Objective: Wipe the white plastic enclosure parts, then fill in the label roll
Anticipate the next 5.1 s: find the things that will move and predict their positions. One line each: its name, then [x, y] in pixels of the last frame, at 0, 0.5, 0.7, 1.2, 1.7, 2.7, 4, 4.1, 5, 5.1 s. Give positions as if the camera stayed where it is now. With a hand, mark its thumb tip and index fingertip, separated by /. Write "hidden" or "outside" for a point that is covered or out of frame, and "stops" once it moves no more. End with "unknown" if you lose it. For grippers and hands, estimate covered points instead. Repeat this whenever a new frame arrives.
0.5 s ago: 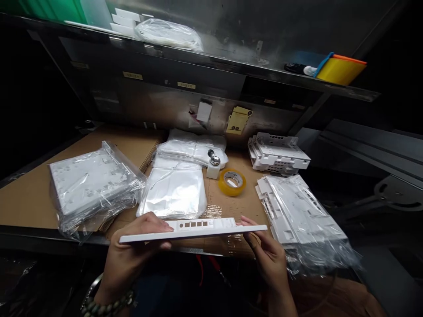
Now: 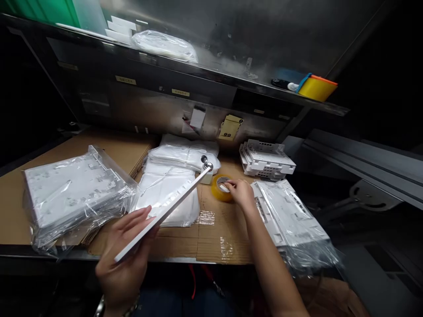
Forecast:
white plastic enclosure cover: [165, 211] [175, 211] [174, 211] [174, 210] [177, 212] [173, 208] [172, 205] [172, 205] [173, 222] [178, 215]
small white wiping pad: [224, 188] [211, 162] [209, 164] [209, 165] [192, 194] [224, 173] [121, 262] [160, 226] [199, 242] [196, 249]
left hand: [158, 230]/[157, 222] [169, 233]/[175, 218] [169, 231]/[172, 216] [169, 230]/[172, 215] [171, 231]/[175, 217] [170, 227]/[171, 215] unknown
right hand: [226, 184]/[227, 184] [216, 165]/[213, 161] [211, 164]/[210, 164] [210, 167]/[208, 165] [188, 201]/[185, 199] [225, 172]/[224, 172] [120, 263]/[120, 252] [152, 231]/[153, 225] [209, 245]/[207, 242] [202, 252]/[200, 245]

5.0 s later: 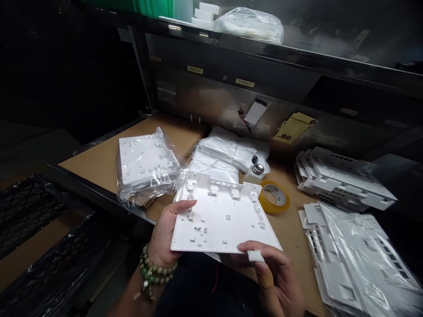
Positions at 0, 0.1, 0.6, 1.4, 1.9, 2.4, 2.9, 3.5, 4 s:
white plastic enclosure cover: [221, 217] [226, 212] [224, 209] hidden hidden [205, 232] [238, 259] [224, 243] [227, 250]
small white wiping pad: [255, 256] [254, 264] [202, 258] [264, 236] [279, 226] [283, 209] [246, 197] [279, 187] [273, 197]
left hand: [199, 201]/[212, 195] [201, 198]/[215, 195] [205, 188]/[219, 182] unknown
right hand: [263, 263]/[261, 258] [255, 268]/[255, 259] [214, 263]/[203, 255] [280, 246]/[275, 237] [291, 232]/[290, 224] [300, 214]/[296, 207] [264, 207]/[260, 198] [281, 184]/[279, 184] [283, 241]/[259, 235]

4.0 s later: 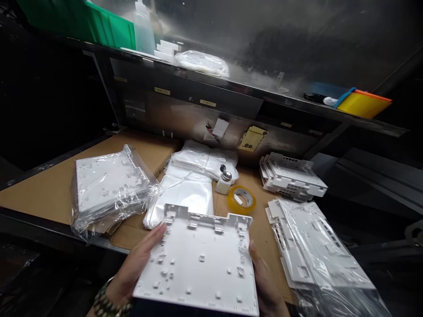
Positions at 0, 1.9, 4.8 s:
white plastic enclosure cover: [200, 261] [241, 257] [262, 263]
right hand: [247, 239]/[230, 238] [299, 273]/[282, 257] unknown

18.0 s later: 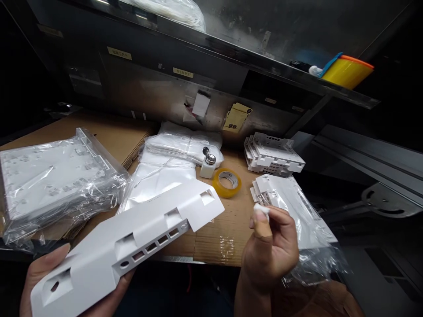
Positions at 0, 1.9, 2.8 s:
white plastic enclosure cover: [127, 244] [136, 233] [141, 230]
small white wiping pad: [261, 210] [150, 256] [154, 256]
left hand: [79, 246]/[89, 227] [84, 257]/[84, 222] [87, 247]/[95, 216]
right hand: [255, 210]/[257, 212] [144, 256]/[137, 255] [157, 254]/[153, 255]

